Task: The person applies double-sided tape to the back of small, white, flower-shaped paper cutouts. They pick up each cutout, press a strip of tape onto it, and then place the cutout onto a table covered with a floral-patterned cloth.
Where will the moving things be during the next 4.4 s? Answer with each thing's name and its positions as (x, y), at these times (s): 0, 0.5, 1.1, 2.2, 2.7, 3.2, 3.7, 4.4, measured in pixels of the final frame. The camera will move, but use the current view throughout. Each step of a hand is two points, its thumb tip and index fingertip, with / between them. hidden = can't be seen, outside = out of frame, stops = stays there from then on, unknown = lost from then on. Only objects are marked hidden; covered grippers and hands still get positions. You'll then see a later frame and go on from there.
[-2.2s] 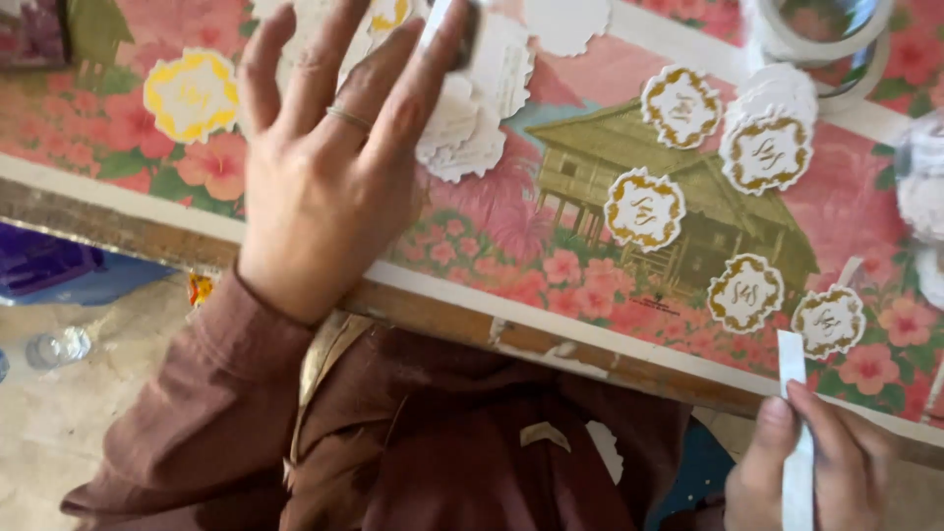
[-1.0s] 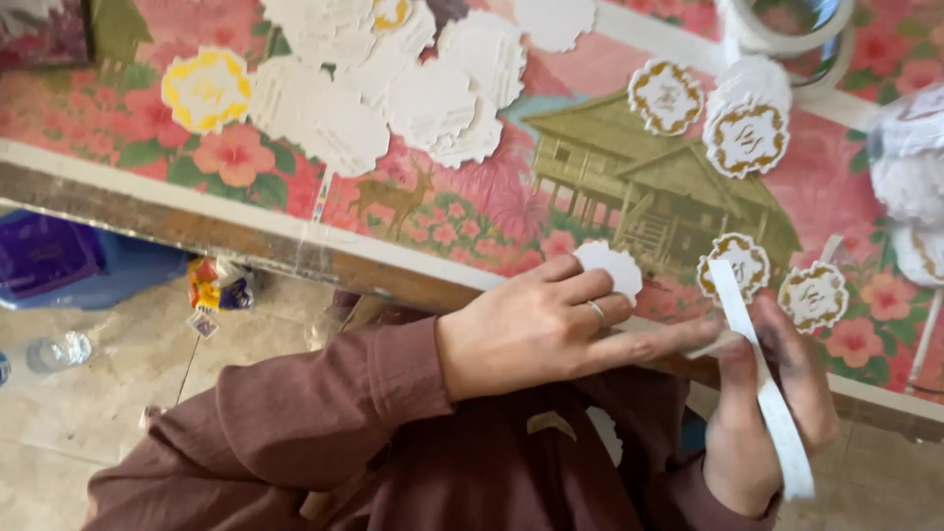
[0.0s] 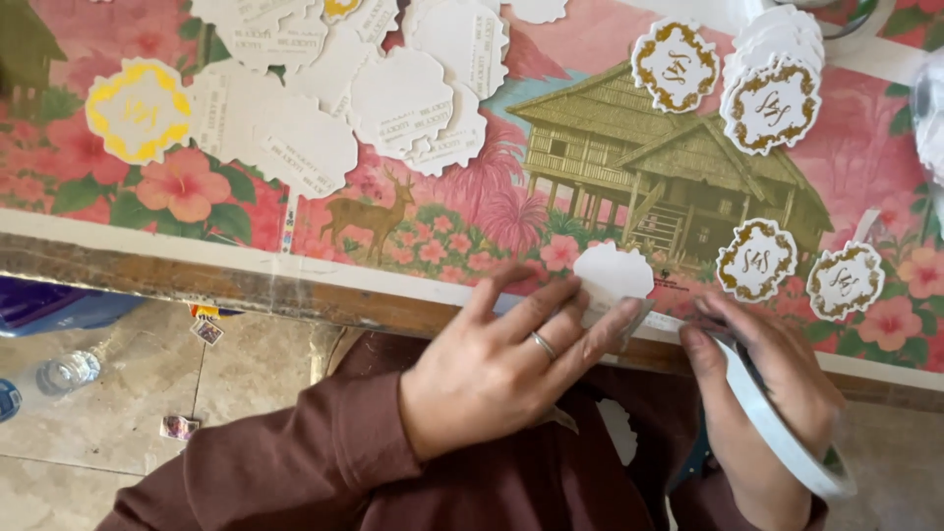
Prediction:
white double-sided tape roll with loose strip: (782, 428) (821, 444) (869, 357) (899, 371) (826, 367) (818, 360) (830, 388) (816, 411)
small metal cutter blade: (633, 324) (630, 345) (451, 24) (746, 16) (735, 69) (720, 139) (687, 332) (654, 232)
white and gold flower-shaped cutout: (614, 277) (608, 289) hidden (368, 62) stops
white and gold flower-shaped cutout: (676, 66) (676, 66) (676, 66) (679, 105) (697, 206) (689, 261) (621, 270) hidden
white and gold flower-shaped cutout: (757, 260) (757, 260) (760, 259) (881, 243) stops
white and gold flower-shaped cutout: (845, 282) (845, 282) hidden outside (924, 302) stops
left hand: (578, 340)/(635, 305) (582, 363)/(630, 333) (372, 75)/(441, 3) (656, 143)/outside (677, 215)/(803, 102) (676, 256)/(736, 127) (622, 329)/(693, 319) (606, 284)/(640, 225)
right hand: (687, 328)/(710, 296) (769, 335)/(789, 326) (748, 274)/(792, 243) (893, 272)/(897, 259) (746, 262)/(758, 225) (694, 275)/(738, 295) (728, 291)/(775, 254) (711, 322)/(723, 261)

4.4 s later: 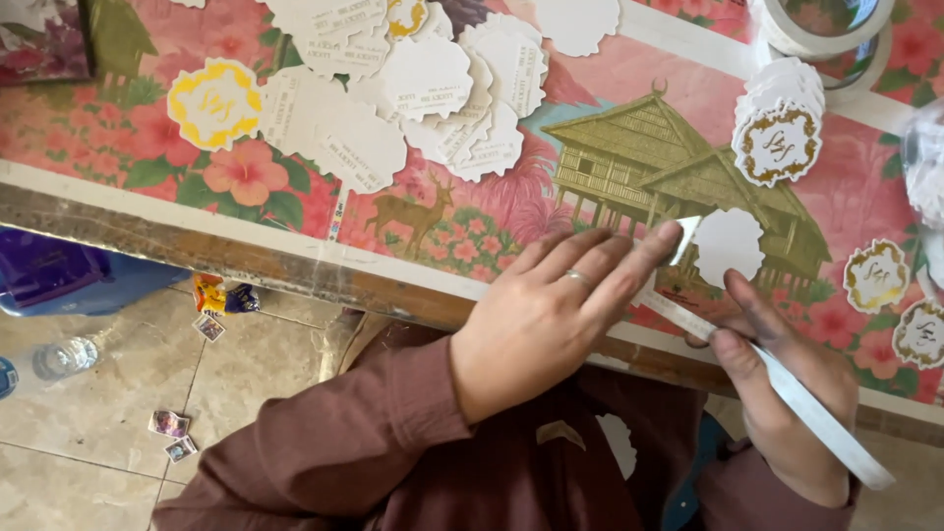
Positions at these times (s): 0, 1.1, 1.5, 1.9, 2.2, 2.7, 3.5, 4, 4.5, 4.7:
white double-sided tape roll with loose strip: (819, 420) (771, 413) (748, 398) (735, 406) (720, 430) (708, 426) (791, 446) (772, 371) (850, 382) (817, 382)
small metal cutter blade: (681, 239) (670, 243) (658, 224) (664, 222) (670, 228) (664, 274) (669, 348) (383, 97) (640, 204) (689, 205)
white and gold flower-shaped cutout: hidden (621, 298) (617, 297) (619, 291) (628, 290) (630, 288) (630, 311) (392, 150) (398, 135) (398, 135)
white and gold flower-shaped cutout: (729, 246) (729, 246) (729, 246) (729, 246) (729, 246) (729, 246) (729, 246) (723, 241) (692, 287) (663, 294)
left hand: (632, 286)/(670, 230) (577, 299)/(651, 231) (610, 311)/(636, 214) (590, 281)/(642, 212) (594, 286)/(654, 215) (610, 295)/(665, 263) (611, 363)/(669, 342) (367, 109)/(392, 80) (614, 297)/(645, 187) (658, 302)/(687, 197)
right hand: (723, 334)/(735, 279) (669, 332)/(675, 298) (651, 314)/(639, 275) (650, 312)/(644, 278) (658, 314)/(663, 293) (652, 304)/(661, 297) (722, 325)/(745, 305) (698, 266)/(755, 255) (757, 290)/(749, 284) (714, 292)/(706, 286)

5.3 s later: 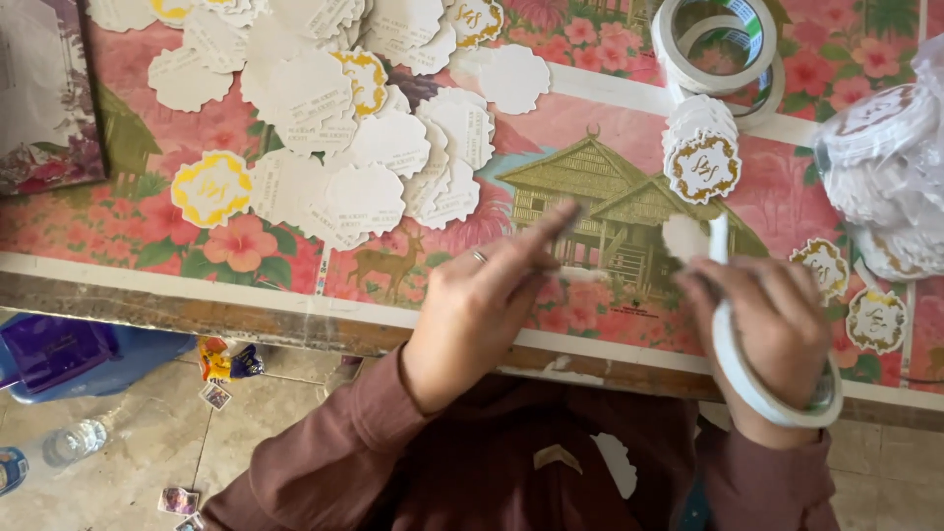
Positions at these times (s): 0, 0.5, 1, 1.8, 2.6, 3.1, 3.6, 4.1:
white double-sided tape roll with loose strip: (774, 369) (786, 410) (707, 450) (704, 432) (711, 453) (781, 471) (761, 353) (844, 375)
small metal cutter blade: (568, 218) (600, 278) (609, 335) (611, 296) (589, 335) (577, 327) (418, 151) (571, 178)
white and gold flower-shaped cutout: (578, 274) (572, 324) (564, 310) (578, 312) (581, 314) (510, 275) (437, 235) (364, 194)
white and gold flower-shaped cutout: (684, 239) (676, 245) (676, 245) (676, 245) (676, 245) (676, 245) (671, 249) (706, 283)
left hand: (542, 267)/(564, 214) (547, 312)/(591, 269) (583, 376)/(607, 319) (549, 323)/(595, 291) (595, 389)/(591, 332) (531, 348)/(570, 311) (377, 162)/(398, 145) (554, 255)/(554, 164)
right hand: (679, 282)/(700, 263) (698, 331)/(701, 301) (621, 374)/(620, 336) (621, 347)/(628, 312) (643, 348)/(658, 332) (729, 375)/(743, 363) (657, 288)/(700, 244) (752, 280)/(753, 280)

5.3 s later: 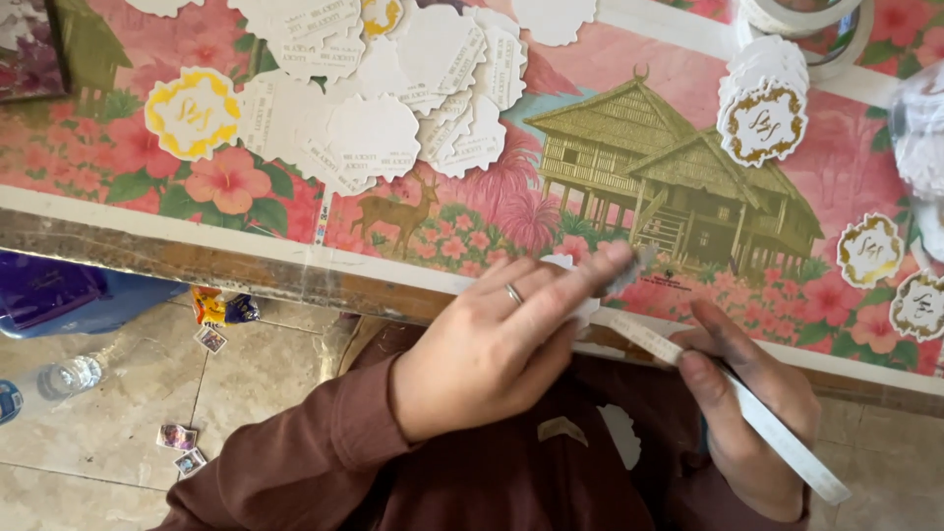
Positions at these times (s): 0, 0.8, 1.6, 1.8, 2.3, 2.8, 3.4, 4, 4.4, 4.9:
white double-sided tape roll with loose strip: (782, 438) (815, 447) (684, 418) (678, 423) (730, 437) (757, 476) (867, 241) (799, 403) (834, 448) (858, 458)
small metal cutter blade: (633, 268) (638, 260) (647, 277) (645, 299) (604, 317) (609, 323) (498, 10) (694, 158) (696, 240) (706, 344)
white and gold flower-shaped cutout: (568, 288) (586, 302) (598, 281) (602, 280) (581, 290) (581, 293) (503, 194) (412, 80) stops
white and gold flower-shaped cutout: (763, 125) (763, 125) (763, 125) (763, 125) (763, 125) (763, 125) (775, 118) (722, 266) (659, 326) (653, 338)
left hand: (572, 311)/(614, 255) (564, 292)/(619, 251) (586, 294)/(636, 262) (583, 310)/(635, 282) (570, 367)/(601, 316) (580, 366)/(605, 320) (457, 51)/outside (695, 275)/(691, 138) (601, 280)/(694, 226) (631, 341)/(694, 322)
right hand: (691, 358)/(701, 306) (725, 349)/(748, 314) (615, 308)/(624, 300) (616, 312)/(626, 297) (650, 336)/(665, 313) (727, 408)/(756, 401) (771, 148)/(836, 132) (719, 272)/(734, 276) (781, 338)/(796, 314) (798, 352)/(808, 329)

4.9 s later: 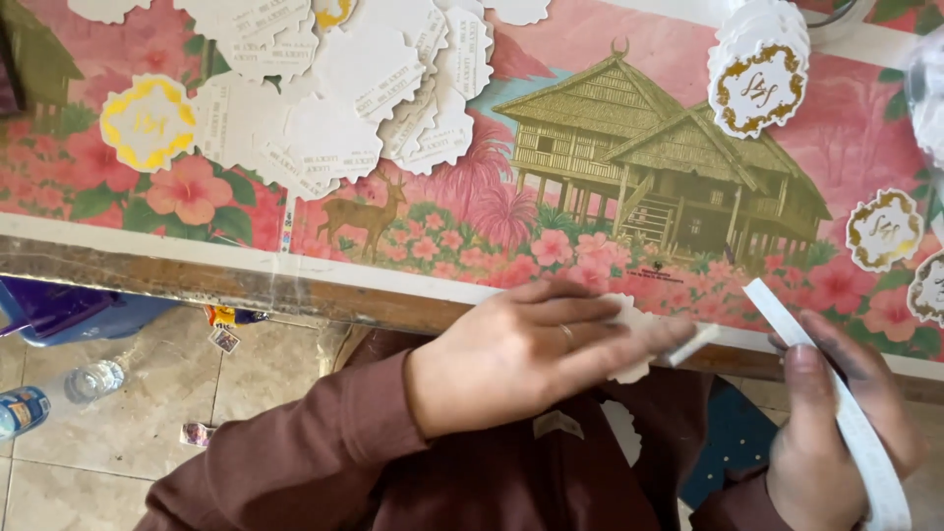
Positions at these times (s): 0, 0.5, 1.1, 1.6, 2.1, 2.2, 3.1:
white double-sided tape roll with loose strip: (870, 457) (862, 433) (759, 460) (814, 446) (833, 362) (826, 372) (848, 406)
small metal cutter blade: (690, 344) (694, 269) (590, 261) (569, 246) (609, 230) (610, 226) (637, 217)
white and gold flower-shaped cutout: (631, 339) (612, 265) (583, 273) (583, 273) (600, 279) (598, 275) (615, 278)
left hand: (613, 341)/(675, 320) (599, 241)/(662, 255) (584, 362)/(589, 261) (554, 314)/(549, 239) (600, 335)/(604, 211) (596, 328)/(603, 209) (603, 318)/(632, 199)
right hand: (803, 344)/(816, 317) (796, 330)/(827, 296) (660, 371)/(685, 323) (718, 338)/(744, 307) (768, 294)/(781, 263) (756, 315)/(787, 280) (753, 305)/(770, 267)

